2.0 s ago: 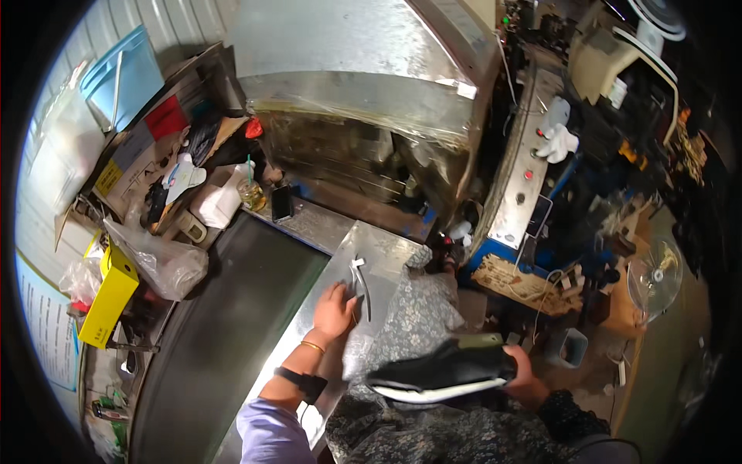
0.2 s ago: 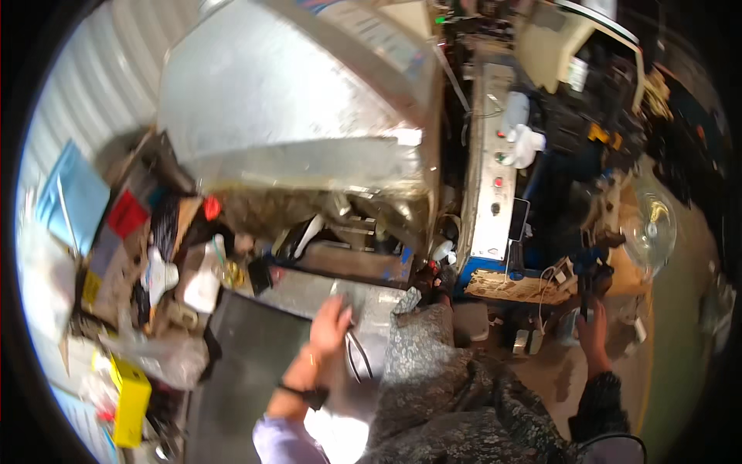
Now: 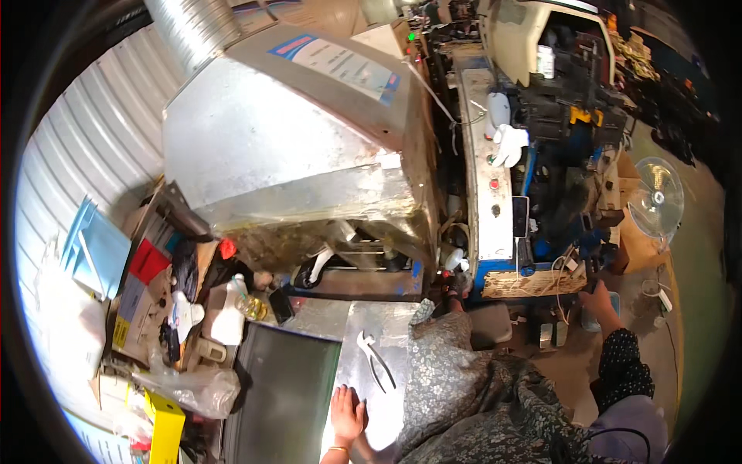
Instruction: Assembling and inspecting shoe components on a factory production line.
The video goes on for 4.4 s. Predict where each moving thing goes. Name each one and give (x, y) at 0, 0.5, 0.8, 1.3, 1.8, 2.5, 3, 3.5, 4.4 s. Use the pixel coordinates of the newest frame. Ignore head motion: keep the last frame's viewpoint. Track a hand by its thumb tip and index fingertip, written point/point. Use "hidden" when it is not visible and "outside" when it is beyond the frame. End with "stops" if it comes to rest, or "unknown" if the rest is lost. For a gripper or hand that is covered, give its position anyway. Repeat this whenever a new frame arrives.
left hand: (364, 403)/(351, 388) (365, 418)/(355, 405) stops

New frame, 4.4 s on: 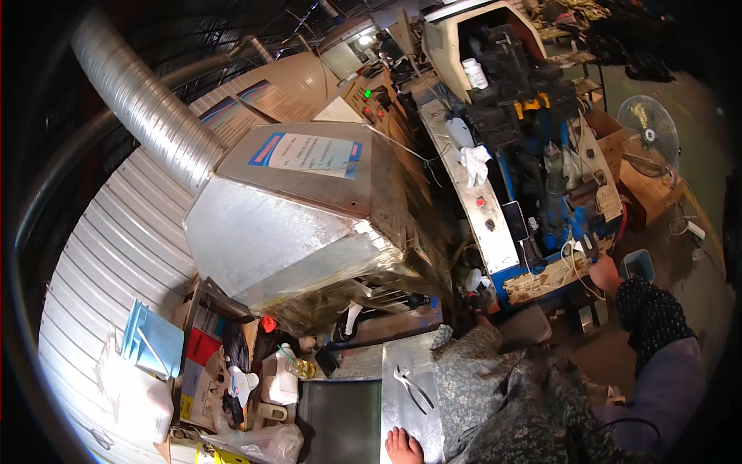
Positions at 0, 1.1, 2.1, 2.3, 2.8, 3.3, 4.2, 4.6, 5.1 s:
black shoe with white insole: hidden outside outside outside (378, 446) (470, 444) (481, 428) (493, 419) (495, 427)
left hand: (413, 440)/(403, 430) (417, 435)/(406, 426) outside outside outside/(396, 461) (480, 396)/(449, 378) (473, 396)/(453, 377) (481, 392)/(463, 377) (466, 399)/(456, 380)
right hand: (591, 264)/(595, 261) (596, 246)/(593, 225) (578, 248)/(572, 232) (574, 255)/(569, 240) (447, 360)/(438, 339) (467, 396)/(454, 382) (498, 365)/(494, 378) (491, 390)/(495, 380) (505, 408)/(497, 390)

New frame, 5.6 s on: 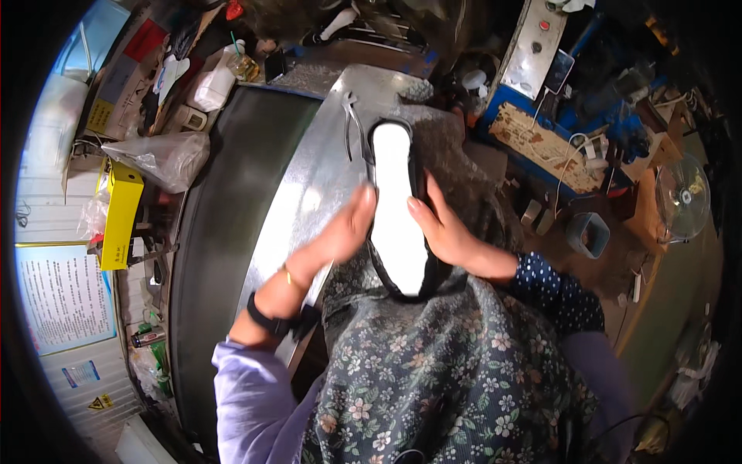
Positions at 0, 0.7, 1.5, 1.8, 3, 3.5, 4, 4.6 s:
black shoe with white insole: (398, 209) (418, 206) (421, 212) (418, 214) (359, 45) (349, 31) stops
left hand: (377, 180)/(384, 187) (407, 113)/(440, 131) (435, 152)/(443, 137) (432, 155)/(442, 132) (356, 150)/(343, 136) (355, 148)/(343, 135) (385, 170)/(373, 151) (248, 66)/(224, 79)
right hand: (408, 203)/(421, 168) (476, 135)/(450, 129) (441, 151)/(426, 132) (436, 177)/(427, 132) (356, 60)/(371, 44) (421, 172)/(410, 146) (428, 222)/(418, 196) (432, 226)/(419, 203)

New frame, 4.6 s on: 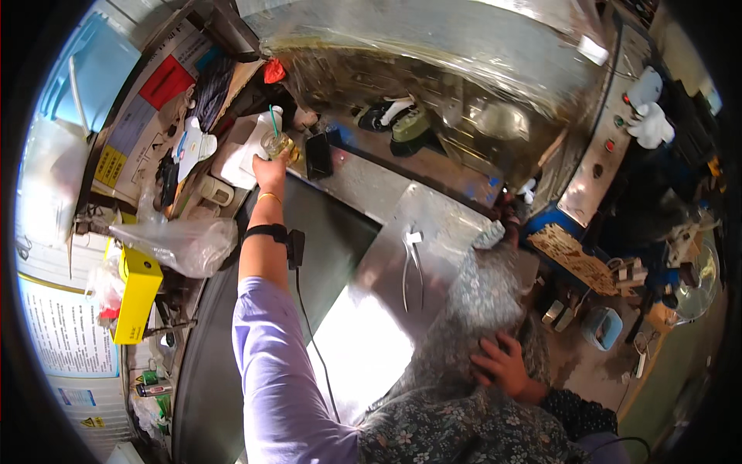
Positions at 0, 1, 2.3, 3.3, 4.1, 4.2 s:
glass tea jar with green straw: (281, 147) (306, 294) outside outside hidden hidden
left hand: (287, 149)/(257, 156) (339, 333)/(307, 239) outside outside unknown

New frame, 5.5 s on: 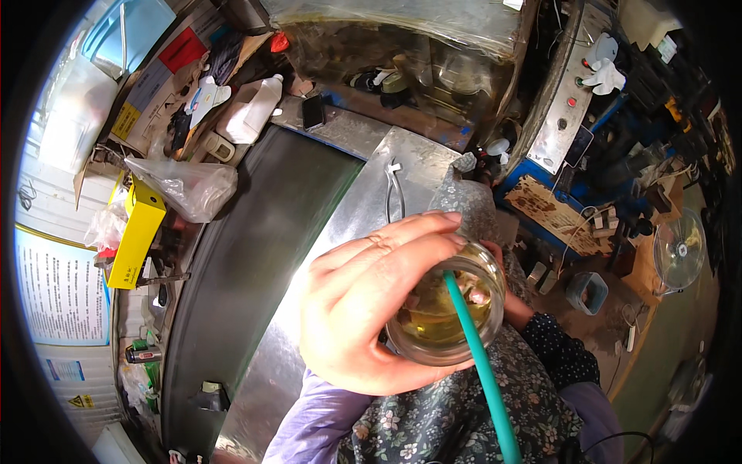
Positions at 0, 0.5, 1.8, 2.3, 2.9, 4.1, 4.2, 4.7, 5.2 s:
glass tea jar with green straw: (445, 304) (427, 297) (478, 252) (469, 241) (355, 193) (279, 105) stops
left hand: (472, 332)/(451, 242) (461, 322)/(435, 233) (514, 320)/(491, 267) (502, 314)/(477, 265) (397, 245)/(365, 212) (287, 116)/(259, 120) (289, 147)/(270, 145) (338, 321)/(315, 310) (330, 301)/(308, 298)
right hand: (463, 277)/(461, 262) (463, 275)/(462, 262) (467, 277)/(466, 264) (467, 276)/(465, 263) (469, 277)/(467, 266) (452, 286)/(448, 275) (452, 283)/(448, 272) (463, 271)/(461, 262) (469, 279)/(465, 272)

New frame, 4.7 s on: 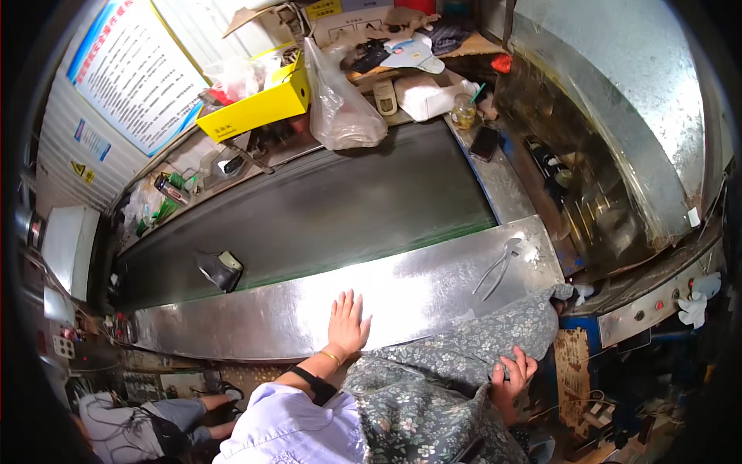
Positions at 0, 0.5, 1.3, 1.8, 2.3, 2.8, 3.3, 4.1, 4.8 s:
black shoe with white insole: (219, 269) (219, 269) (227, 266) (301, 242) (586, 421) (515, 401) (514, 405) (506, 399) (510, 394)
left hand: (368, 320)/(358, 296) (378, 301)/(361, 282) (234, 268)/(229, 277) (288, 227)/(293, 232) (460, 429)/(471, 423) (515, 368)/(525, 321) (517, 370)/(536, 333) (525, 374)/(538, 346) (536, 341)/(546, 330)
right hand: (497, 368)/(502, 361) (493, 376)/(497, 369) (498, 369)/(502, 364) (490, 373)/(494, 366) (526, 416)/(593, 392) (535, 367)/(546, 349) (534, 363)/(546, 343) (522, 377)/(515, 374) (515, 392)/(521, 369)

